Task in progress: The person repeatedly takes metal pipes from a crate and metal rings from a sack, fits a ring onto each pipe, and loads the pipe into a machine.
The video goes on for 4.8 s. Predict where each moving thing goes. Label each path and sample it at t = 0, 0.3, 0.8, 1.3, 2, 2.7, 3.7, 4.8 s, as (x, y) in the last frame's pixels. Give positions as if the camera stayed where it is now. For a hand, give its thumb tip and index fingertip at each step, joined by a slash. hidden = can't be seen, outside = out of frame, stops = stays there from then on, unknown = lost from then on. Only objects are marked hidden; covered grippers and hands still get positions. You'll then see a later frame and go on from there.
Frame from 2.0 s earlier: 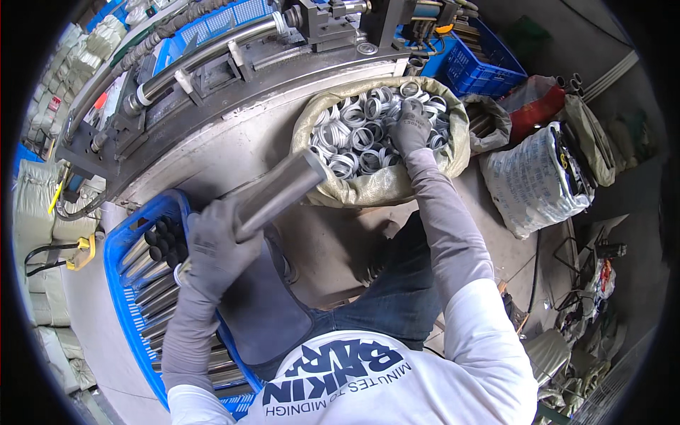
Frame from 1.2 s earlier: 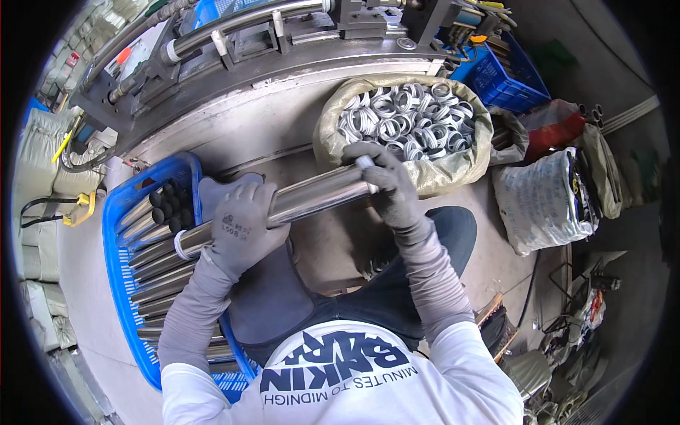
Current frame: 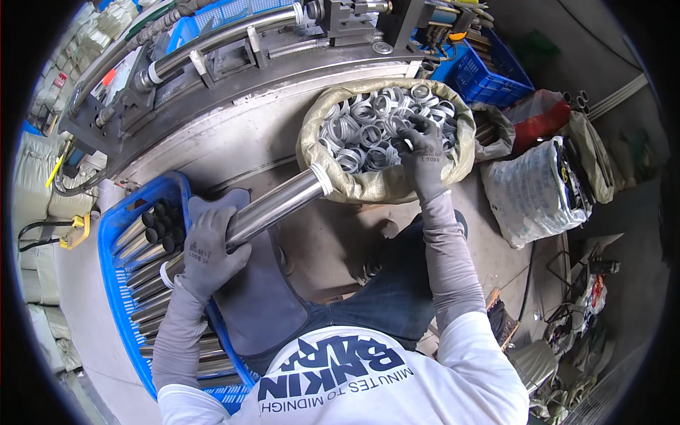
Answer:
steel pipe: (244, 224) (241, 223) (243, 215) (239, 64) (219, 39) stops
steel pipe: hidden hidden hidden hidden hidden (189, 343) (256, 226) (154, 141)
silver metal ring: (167, 274) (165, 274) (167, 264) (142, 103) hidden hidden (155, 71) (155, 71)
silver metal ring: (321, 180) (318, 178) (321, 171) (346, 43) (323, 26) (302, 13) stops
silver metal ring: hidden hidden (406, 136) (410, 139) (404, 142) (389, 154) (339, 191) (245, 204)
left hand: (244, 248)/(233, 212) (242, 247)/(232, 211) (242, 241)/(234, 203) (238, 85)/(236, 51) (200, 91)/(198, 56) (198, 349)/(186, 323) (282, 231)/(272, 202) (179, 145)/(178, 117)
right hand: (398, 141)/(400, 130) (394, 136)/(396, 131) (436, 137)/(418, 123) (428, 131)/(407, 115) (420, 133)/(410, 117) (384, 157)/(381, 132) (342, 172)/(324, 175) (361, 126)/(380, 103)

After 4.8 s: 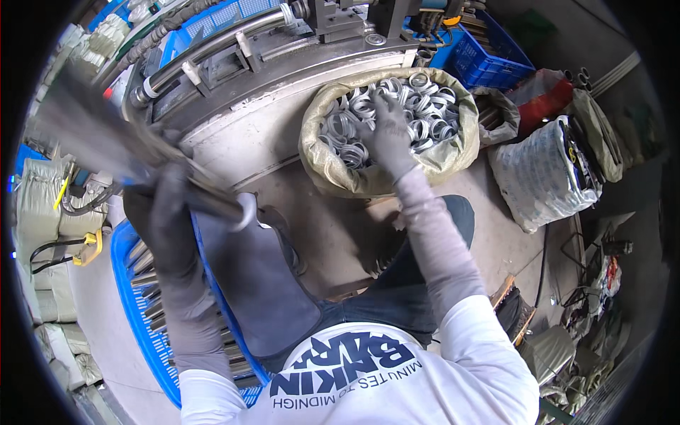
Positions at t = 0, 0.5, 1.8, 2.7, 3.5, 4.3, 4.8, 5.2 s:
steel pipe: (149, 161) (269, 222) (245, 229) (240, 188) (204, 41) (202, 53) stops
steel pipe: hidden hidden hidden hidden hidden (187, 315) (240, 253) (257, 249)
silver metal ring: (243, 212) (185, 268) (178, 282) (161, 242) (135, 92) hidden hidden (144, 94)
silver metal ring: hidden (363, 172) (327, 175) (332, 142) (280, 5) hidden hidden hidden
silver metal ring: hidden hidden hidden (407, 136) (398, 144) (382, 160) (319, 199) (327, 204)
left hand: (173, 163)/(169, 135) (283, 234)/(272, 209) (259, 245)/(243, 216) (248, 215)/(236, 179) (211, 55)/(204, 32) (199, 317)/(190, 299) (258, 257)/(245, 218) (296, 246)/(282, 205)
right hand: (356, 122)/(373, 96) (362, 162)/(347, 164) (402, 142)/(409, 119) (421, 122)/(400, 118) (405, 133)/(388, 122) (367, 174)/(376, 132) (313, 186)/(298, 184) (324, 185)/(310, 191)

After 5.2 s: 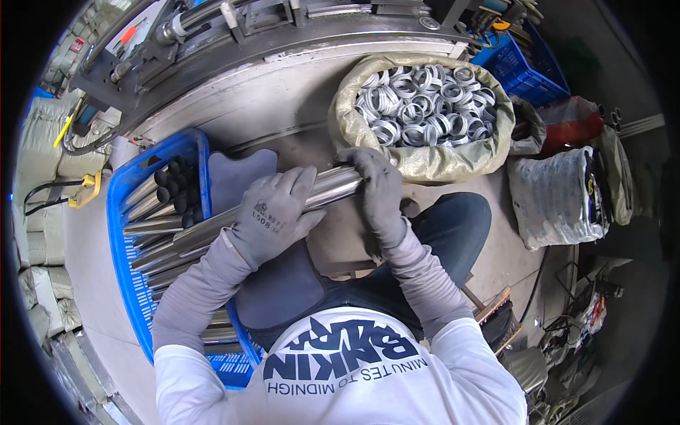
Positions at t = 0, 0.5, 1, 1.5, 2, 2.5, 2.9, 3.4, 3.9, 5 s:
steel pipe: (274, 210) (275, 175) (286, 170) (298, 187) (296, 188) (281, 184) (278, 193) (272, 147) (289, 90) outside
silver metal ring: (361, 177) (420, 164) (211, 274) (195, 231) (196, 229) (186, 243) (170, 242) (142, 204) (160, 120) (170, 14)
silver metal ring: hidden hidden hidden (411, 145) (394, 160) (378, 143) (377, 157) (387, 120) (401, 80) outside
left hand: (317, 215)/(312, 169) (313, 239)/(311, 206) (281, 183)/(271, 139) (301, 202)/(294, 167) (304, 202)/(298, 171) (278, 208)/(273, 169) (278, 212)/(269, 177) (272, 173)/(269, 131) (272, 125)/(273, 77) outside
right hand: (363, 157)/(345, 159) (378, 150)/(370, 140) (427, 140)/(434, 118) (434, 141)/(404, 115) (396, 141)/(377, 136) (393, 111)/(411, 96) (422, 111)/(426, 102) (463, 133)/(441, 119) (461, 136)/(439, 121) (453, 136)/(432, 122)

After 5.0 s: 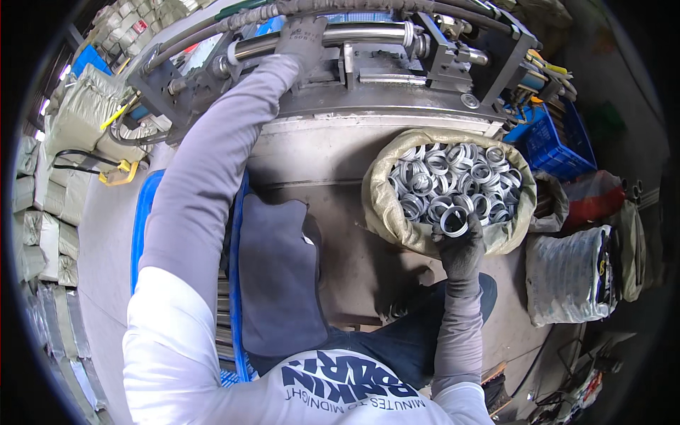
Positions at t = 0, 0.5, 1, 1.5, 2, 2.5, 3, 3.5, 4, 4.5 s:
steel pipe: (321, 35) (310, 59) stops
steel pipe: hidden hidden (194, 310) (295, 249) (310, 250) (304, 251) (299, 218) (318, 253) stops
silver metal ring: (234, 53) hidden hidden hidden (242, 72) stops
silver metal ring: (409, 34) (396, 46) stops
silver metal ring: (455, 221) (471, 212) (452, 213) (396, 234) (402, 240) (389, 246) (412, 223) (218, 262) (221, 258) (223, 256)
silver metal ring: hidden hidden hidden hidden hidden hidden hidden hidden (428, 233) (415, 246)
left hand: (324, 48)/(324, 22) (217, 264)/(222, 236) (208, 316)/(201, 290) (322, 253)/(318, 227) (334, 256)/(330, 234) (331, 260)/(329, 238) (278, 226)/(286, 198) (325, 259)/(325, 232) (324, 262)/(328, 234) (328, 258)/(329, 236)
right hand: (471, 217)/(456, 200) (466, 215)/(475, 195) (454, 216)/(451, 197) (405, 218)/(380, 213) (408, 224)/(390, 219) (391, 227)/(379, 223) (393, 217)/(408, 194) (436, 208)/(437, 208) (444, 227)/(426, 203) (414, 231)/(409, 217)

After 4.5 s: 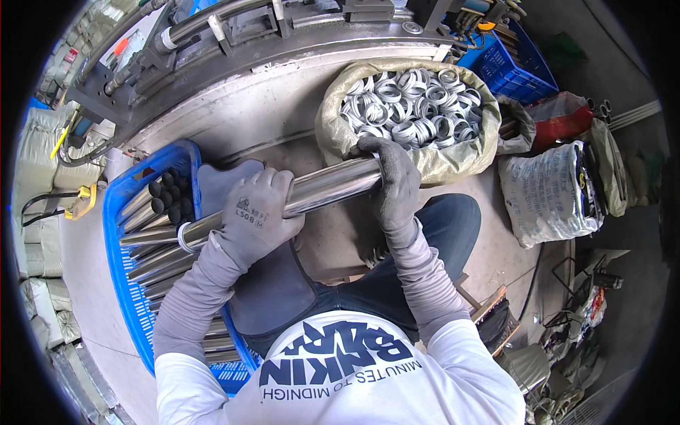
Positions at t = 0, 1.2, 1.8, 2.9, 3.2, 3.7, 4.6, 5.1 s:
steel pipe: (283, 200) (268, 200) (265, 112) (229, 11) stops
steel pipe: hidden hidden hidden hidden (167, 257) (227, 211) (270, 202) (266, 179)
silver metal ring: (186, 237) (179, 249) (154, 144) hidden hidden hidden (168, 39) (168, 39)
silver metal ring: (380, 170) (359, 159) (384, 92) outside outside hidden hidden hidden
silver metal ring: hidden hidden (424, 137) (430, 130) (419, 135) (362, 161) (360, 171) (384, 162)
left hand: (294, 210)/(288, 186) (265, 221)/(259, 184) (259, 134)/(262, 89) (179, 278)/(172, 254) (175, 268)/(164, 248) (224, 225)/(218, 194) (292, 211)/(281, 187) (301, 241)/(289, 206)
right hand: (377, 158)/(368, 145) (408, 132)/(426, 99) (425, 140)/(422, 117) (413, 136)/(422, 113) (409, 144)/(410, 123) (372, 139)/(346, 146) (350, 157)/(340, 156) (375, 148)/(358, 146)

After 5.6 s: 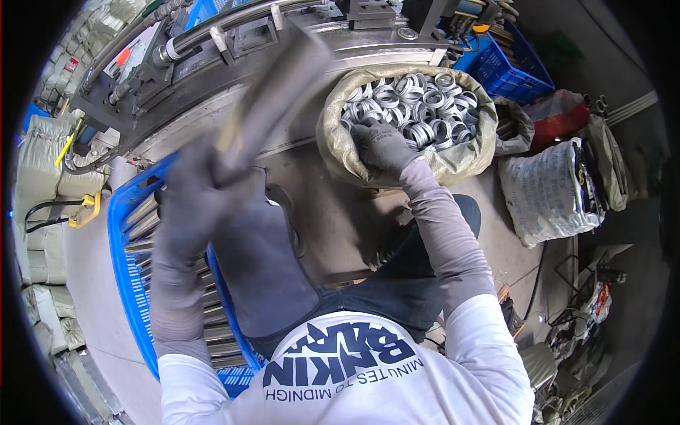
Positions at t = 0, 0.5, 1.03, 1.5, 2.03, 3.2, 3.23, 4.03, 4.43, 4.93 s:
steel pipe: (240, 143) (270, 196) (274, 198) (279, 203) (276, 200) (269, 193) (270, 194) (281, 197) stops
silver metal ring: (291, 205) (188, 255) (191, 251) (191, 250) (187, 250) (186, 249) (186, 248) (191, 243) stops
silver metal ring: hidden hidden hidden hidden hidden (385, 132) (384, 134) (387, 142) (373, 152) (372, 164)
left hand: (247, 176)/(233, 146) (278, 208)/(267, 179) (283, 212)/(272, 183) (288, 217)/(279, 188) (281, 219)/(272, 184) (269, 216)/(259, 180) (271, 216)/(261, 180) (270, 223)/(264, 181) (271, 221)/(266, 181) (276, 223)/(271, 182)
right hand: (363, 148)/(354, 129) (368, 149)/(369, 124) (361, 172)/(356, 132) (359, 146)/(346, 145) (363, 141)/(349, 136) (389, 130)/(387, 119) (391, 129)/(389, 119) (380, 141)/(368, 128) (371, 141)/(358, 133) (373, 137)/(350, 143)

